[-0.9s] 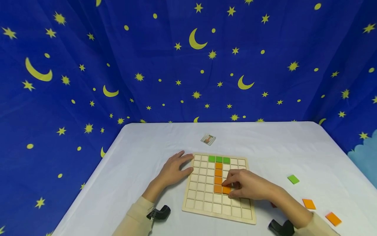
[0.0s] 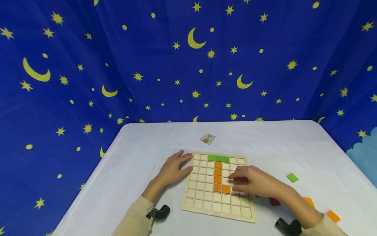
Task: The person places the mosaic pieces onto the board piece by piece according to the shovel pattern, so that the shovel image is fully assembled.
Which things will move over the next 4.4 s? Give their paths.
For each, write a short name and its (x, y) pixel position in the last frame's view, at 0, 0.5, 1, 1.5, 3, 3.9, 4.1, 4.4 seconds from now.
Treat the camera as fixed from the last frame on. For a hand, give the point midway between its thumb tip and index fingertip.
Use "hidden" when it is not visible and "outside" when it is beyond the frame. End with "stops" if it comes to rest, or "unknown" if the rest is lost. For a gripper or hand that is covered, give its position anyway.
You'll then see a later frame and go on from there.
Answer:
orange square tile: (309, 202) (309, 202) (309, 202) (309, 202) (292, 192) (269, 179) (263, 177) (256, 176)
right hand: (229, 186) (245, 183) (264, 183) (284, 188) (289, 194) (264, 180) (259, 179) (253, 178)

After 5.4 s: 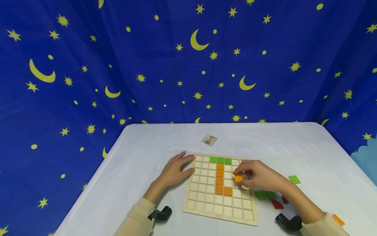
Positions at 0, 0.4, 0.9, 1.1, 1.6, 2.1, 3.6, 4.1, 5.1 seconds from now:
orange square tile: (239, 178) (230, 179) (218, 181) (214, 183) (211, 187) stops
right hand: (234, 179) (226, 180) (214, 183) (210, 184) (207, 188) (208, 190) (254, 186) (274, 193) (322, 213)

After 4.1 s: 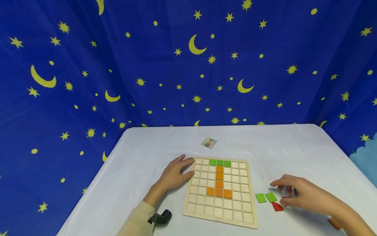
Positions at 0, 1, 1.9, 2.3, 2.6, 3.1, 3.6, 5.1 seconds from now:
orange square tile: (335, 224) (333, 218) (322, 206) (312, 198) (303, 195) (289, 189) (273, 185) (237, 191)
right hand: (273, 195) (322, 214) (317, 207) (308, 200) (299, 197) (284, 190) (269, 186) (233, 192)

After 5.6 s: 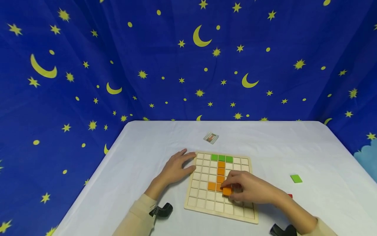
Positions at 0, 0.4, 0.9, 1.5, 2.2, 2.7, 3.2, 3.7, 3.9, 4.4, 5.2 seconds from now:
orange square tile: (227, 191) (221, 193) (219, 196) stops
green square tile: (262, 194) (262, 194) (262, 194) (262, 194) (262, 194) (262, 194) (262, 194) (262, 193) (261, 193) (257, 189) (240, 187)
right hand: (223, 193) (217, 195) (215, 198) (215, 199) (222, 196) (242, 191) (259, 189) (259, 195) (259, 195) (253, 191) (238, 189)

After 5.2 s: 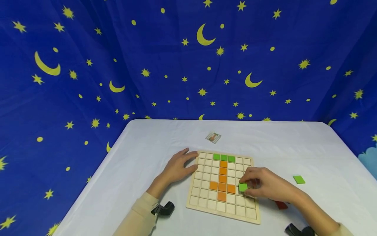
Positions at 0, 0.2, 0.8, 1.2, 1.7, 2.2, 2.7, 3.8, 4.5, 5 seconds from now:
green square tile: (243, 187) (239, 187) (226, 188) (218, 191) (213, 193) stops
green square tile: (275, 194) (275, 194) (275, 194) (275, 194) (275, 194) (275, 194) (275, 194) hidden (276, 193) (282, 188)
right hand: (240, 189) (236, 189) (223, 191) (215, 194) (208, 195) (209, 197) (213, 196) (250, 194) (268, 194) (275, 189)

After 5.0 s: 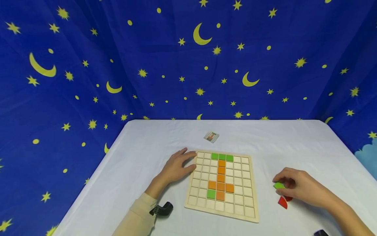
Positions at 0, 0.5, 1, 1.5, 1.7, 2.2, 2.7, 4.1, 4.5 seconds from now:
green square tile: (279, 186) (281, 186) (282, 187) (273, 187) (270, 187) (258, 186) (250, 188) (231, 196) (229, 197)
right hand: (273, 187) (276, 188) (279, 187) (271, 187) (267, 187) (256, 187) (247, 188) (228, 197) (226, 199)

